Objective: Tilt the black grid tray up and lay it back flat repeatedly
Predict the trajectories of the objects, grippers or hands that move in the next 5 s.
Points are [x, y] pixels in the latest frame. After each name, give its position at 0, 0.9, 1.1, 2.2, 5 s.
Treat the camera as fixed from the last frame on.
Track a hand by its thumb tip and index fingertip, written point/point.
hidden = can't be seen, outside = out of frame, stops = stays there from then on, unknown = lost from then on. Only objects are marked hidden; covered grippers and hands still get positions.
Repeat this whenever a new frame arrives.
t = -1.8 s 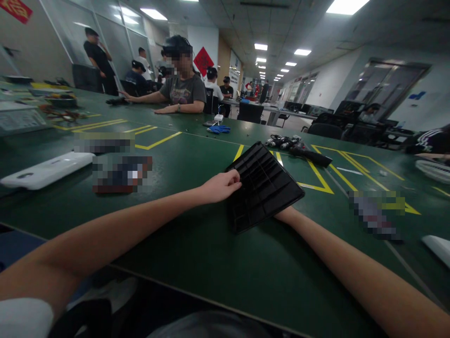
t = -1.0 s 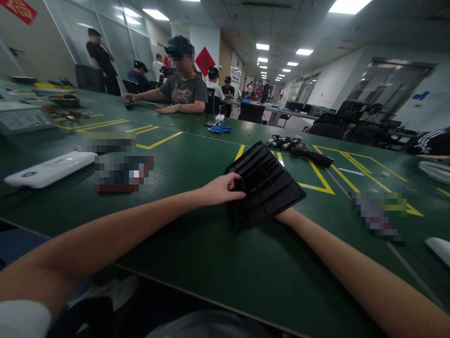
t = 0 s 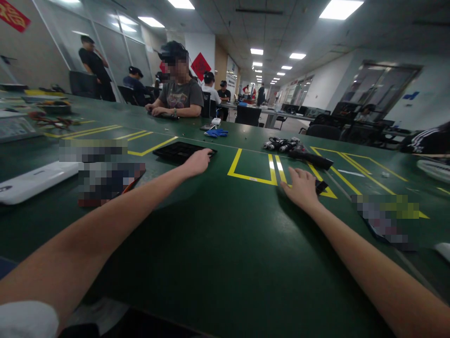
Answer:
black grid tray: [183, 152] [183, 152] [183, 152] [211, 162] [259, 191]
small black plastic bracket: [319, 187] [307, 184] [305, 183] [286, 181] hidden
left hand: [206, 160]/[213, 156] [251, 219]/[256, 208] [221, 180]/[219, 178] [207, 163]/[199, 163] [240, 187]/[230, 191]
right hand: [282, 181]/[289, 169] [306, 184]/[309, 180] [305, 184]/[308, 179] [284, 185]/[284, 176] unknown

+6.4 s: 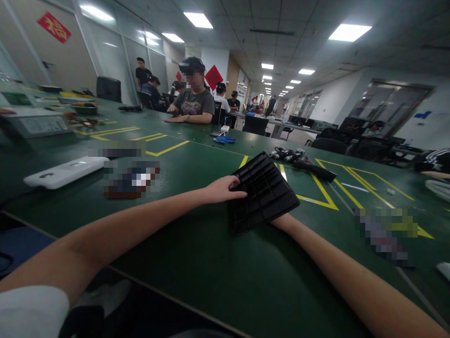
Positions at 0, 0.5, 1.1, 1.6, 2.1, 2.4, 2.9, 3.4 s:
black grid tray: [262, 192] [242, 166] [199, 155] stops
small black plastic bracket: hidden [263, 190] [300, 188] [308, 191] [303, 190] stops
left hand: [246, 196]/[239, 186] [230, 171]/[221, 169] [196, 152]/[196, 152] [227, 180]/[229, 174] unknown
right hand: [255, 201]/[251, 180] [264, 194]/[261, 174] [296, 186]/[303, 174] [250, 203]/[247, 194] [304, 190]/[309, 182] [303, 191]/[307, 185] stops

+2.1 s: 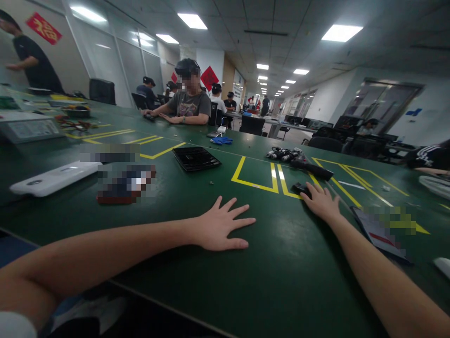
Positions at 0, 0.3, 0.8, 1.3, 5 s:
black grid tray: [196, 159] [196, 159] [197, 157] [199, 158] [261, 192]

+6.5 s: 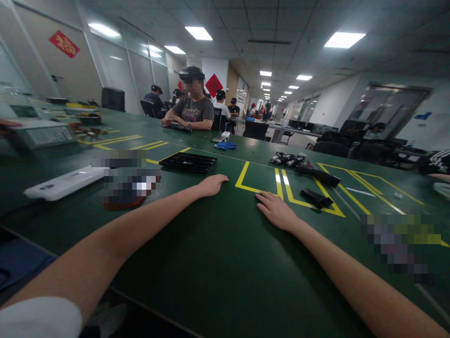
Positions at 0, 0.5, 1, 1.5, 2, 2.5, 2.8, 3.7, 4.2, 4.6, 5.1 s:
black grid tray: [188, 162] [188, 162] [188, 162] [188, 162] [191, 163] [193, 164] [193, 164] [203, 170] stops
small black plastic bracket: [316, 198] [308, 197] stops
left hand: [222, 184]/[228, 181] [251, 222]/[253, 207] [222, 186]/[221, 188] [225, 188]/[224, 189] unknown
right hand: [256, 206]/[253, 197] [308, 198]/[312, 193] stops

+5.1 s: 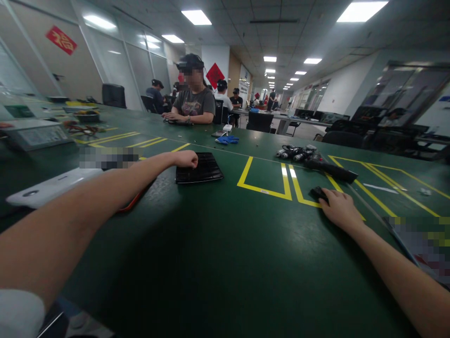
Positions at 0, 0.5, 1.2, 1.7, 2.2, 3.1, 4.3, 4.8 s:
black grid tray: [199, 167] [198, 167] [214, 175] [253, 198] [260, 203] [259, 205] [260, 206] [237, 173]
small black plastic bracket: [319, 194] [318, 195] [287, 194] [269, 219] hidden hidden hidden [258, 203]
left hand: [193, 168]/[193, 168] [193, 155]/[193, 160] [213, 175]/[204, 174] [252, 197]/[247, 192] [233, 190]/[240, 183] [245, 196]/[240, 199] [233, 190]/[230, 190] [226, 179]/[221, 173]
right hand: [319, 197]/[322, 190] [319, 197]/[321, 191] [285, 197]/[283, 188] [258, 212]/[255, 195] [254, 208]/[243, 192] [256, 212]/[250, 191] unknown

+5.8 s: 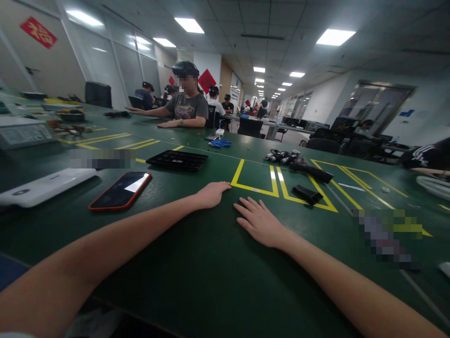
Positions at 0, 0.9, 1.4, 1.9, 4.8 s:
black grid tray: [177, 160] [177, 160] [191, 164] [203, 168] [260, 199]
small black plastic bracket: [307, 194] [299, 192] [299, 191] [288, 191] hidden
left hand: [223, 193]/[232, 190] [224, 193]/[220, 194] unknown
right hand: [235, 222]/[231, 207] [298, 193]/[300, 188] [297, 194]/[299, 187] [286, 193]/[287, 186] [252, 208]/[243, 188]

